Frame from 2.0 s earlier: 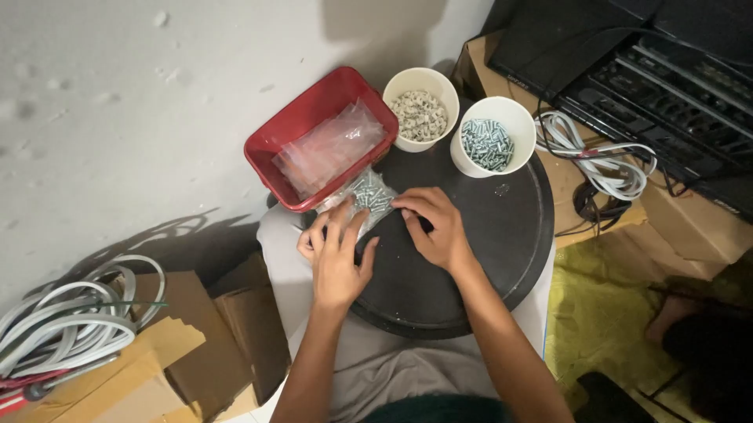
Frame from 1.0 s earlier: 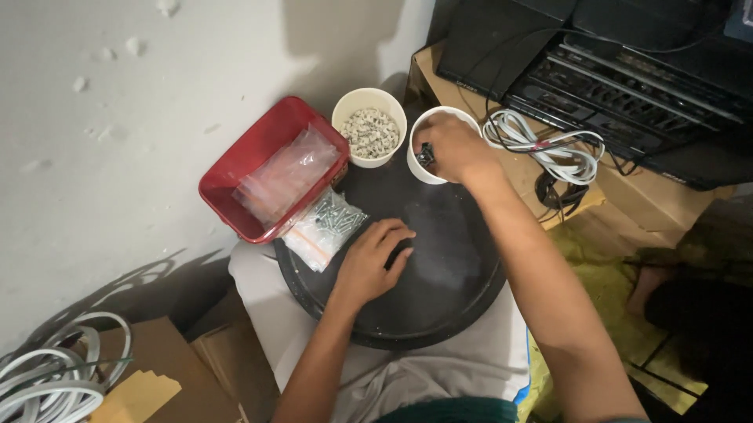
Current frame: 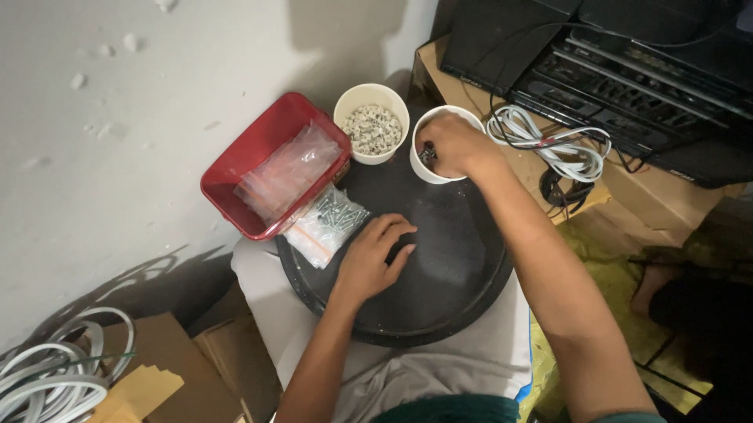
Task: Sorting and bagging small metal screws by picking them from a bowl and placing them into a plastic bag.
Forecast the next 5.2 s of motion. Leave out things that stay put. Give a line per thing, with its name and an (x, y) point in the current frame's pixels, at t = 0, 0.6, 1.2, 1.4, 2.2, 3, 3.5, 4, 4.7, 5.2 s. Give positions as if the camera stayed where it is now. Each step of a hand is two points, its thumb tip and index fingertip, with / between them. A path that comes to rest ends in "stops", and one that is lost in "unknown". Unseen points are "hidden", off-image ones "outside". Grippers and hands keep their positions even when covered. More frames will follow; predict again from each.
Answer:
handful of small metal screws: hidden (437, 146) (445, 135) (445, 138) (460, 142) (433, 214) (437, 211) (441, 214) (441, 214) (430, 212)
left hand: (411, 243)/(414, 231) (412, 245)/(414, 234) (411, 243)/(414, 235) (412, 244)/(414, 234) (408, 243)/(412, 235) (394, 242)/(410, 233) (394, 240)/(410, 231) (396, 240)/(411, 231) (398, 240)/(410, 232) (403, 238)/(410, 231)
right hand: (428, 159)/(418, 153) (421, 155)/(415, 142) (439, 146)/(425, 141) (440, 149)/(427, 141) (455, 149)/(439, 142) (423, 215)/(422, 206) (425, 218)/(434, 208) (487, 191)/(473, 196) (495, 187)/(475, 193) (413, 212)/(419, 189)

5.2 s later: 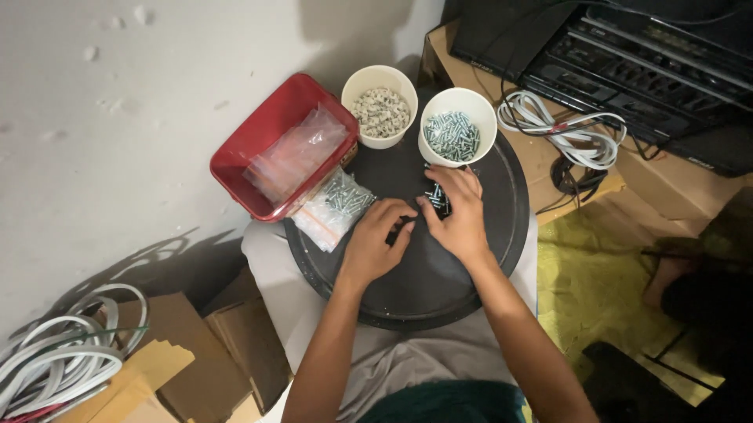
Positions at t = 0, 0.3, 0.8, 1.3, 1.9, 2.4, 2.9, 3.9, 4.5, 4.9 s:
left hand: (409, 223)/(416, 216) (409, 221)/(413, 213) (410, 222)/(415, 213) (410, 224)/(414, 215) (411, 223)/(415, 215) (408, 219)/(415, 215) (386, 211)/(405, 215) (376, 209)/(400, 214) stops
right hand: (419, 197)/(425, 174) (419, 197)/(423, 177) (424, 201)/(430, 193) (503, 181)/(479, 177) (484, 190)/(471, 185) (485, 217)/(478, 209) (449, 246)/(443, 241) (442, 227)/(443, 222) (445, 220)/(444, 209) (436, 216)/(435, 205)

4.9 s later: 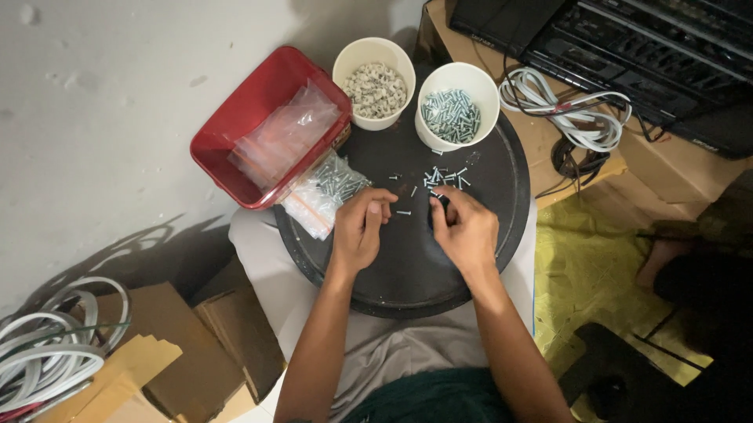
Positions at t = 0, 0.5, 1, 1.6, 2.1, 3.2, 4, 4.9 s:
right hand: (434, 203)/(433, 191) (449, 201)/(449, 191) (432, 196)/(434, 188) (436, 198)/(428, 192) (452, 191)/(439, 176) (468, 189)/(458, 172) (448, 185)/(441, 161) (462, 183)/(468, 161)

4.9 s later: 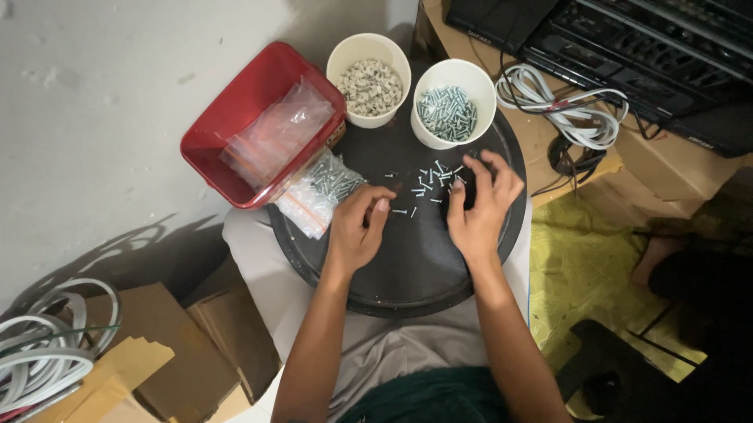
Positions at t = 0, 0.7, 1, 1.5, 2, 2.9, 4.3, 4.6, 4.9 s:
handful of small metal screws: (435, 180) (402, 179) (393, 181) (410, 183) stops
small clear plastic bag: hidden hidden hidden hidden hidden (252, 143) (411, 162) (416, 175) (418, 191)
left hand: (382, 196)/(394, 195) (357, 201)/(386, 203) (357, 201)/(385, 201) (382, 201)/(387, 195) (393, 208)/(396, 203) (226, 143)/(244, 119) (437, 212)/(432, 178) (421, 201)/(436, 169) (429, 210)/(430, 172)
right hand: (458, 182)/(464, 159) (384, 202)/(382, 164) (381, 187)/(379, 169) (423, 192)/(413, 186) (427, 199)/(420, 197) (261, 149)/(274, 141) (429, 193)/(432, 192) (432, 194)/(422, 200) (432, 189)/(428, 191)

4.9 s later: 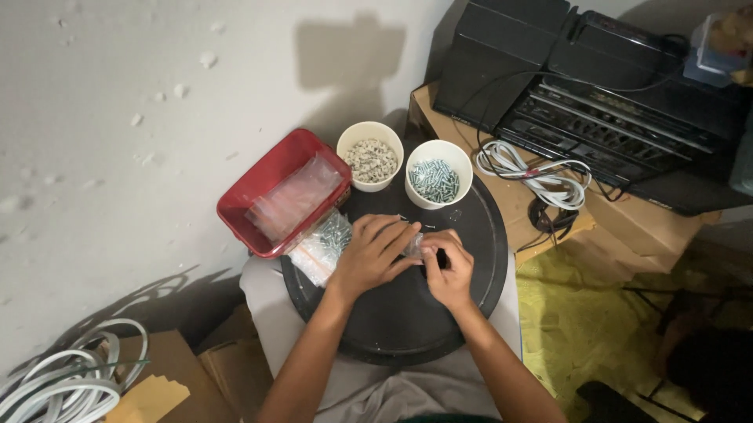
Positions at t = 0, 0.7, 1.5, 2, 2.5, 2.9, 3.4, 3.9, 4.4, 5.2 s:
small clear plastic bag: (412, 243) (411, 242) (403, 239) (409, 240) (401, 239) (388, 232) (384, 231) (399, 244) (405, 225) (398, 231)
left hand: (422, 260)/(421, 227) (419, 259)/(414, 222) (417, 262)/(404, 214) (425, 258)/(412, 210) (418, 259)/(404, 212) (402, 251)/(387, 206) (398, 248)/(382, 205) (412, 263)/(398, 222) (411, 235)/(408, 202) (399, 238)/(402, 206)
right hand: (424, 242)/(420, 243) (410, 255)/(409, 250) (430, 229)/(431, 228) (435, 232)/(437, 233) (428, 243)/(427, 242) (414, 257)/(417, 257) (427, 260)/(426, 257) (430, 252)/(432, 251) (432, 246)/(432, 245) (427, 247)/(426, 245)

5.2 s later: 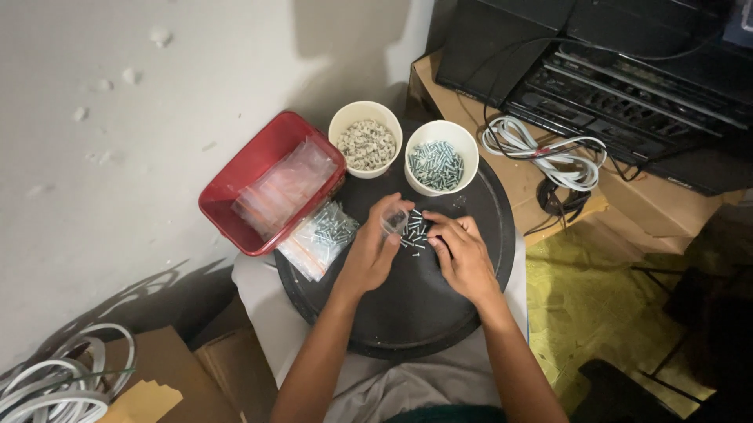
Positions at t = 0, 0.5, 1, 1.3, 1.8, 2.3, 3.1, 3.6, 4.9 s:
small clear plastic bag: (395, 223) (400, 232) (401, 227) (386, 220) (416, 243) (396, 232) (415, 243) (415, 247) (378, 233)
left hand: (397, 232)/(400, 195) (397, 236)/(405, 199) (392, 229)/(401, 191) (397, 230)/(386, 190) (435, 268)/(428, 217) (416, 247)/(402, 204) (433, 265)/(425, 216) (436, 270)/(430, 222) (386, 251)/(380, 199)
right hand: (427, 238)/(426, 236) (431, 236)/(429, 235) (430, 237)/(429, 236) (445, 233)/(442, 232) (438, 240)/(430, 242) (432, 237)/(433, 232) (439, 243)/(435, 245) (435, 253)/(427, 249) (430, 245)/(432, 243)

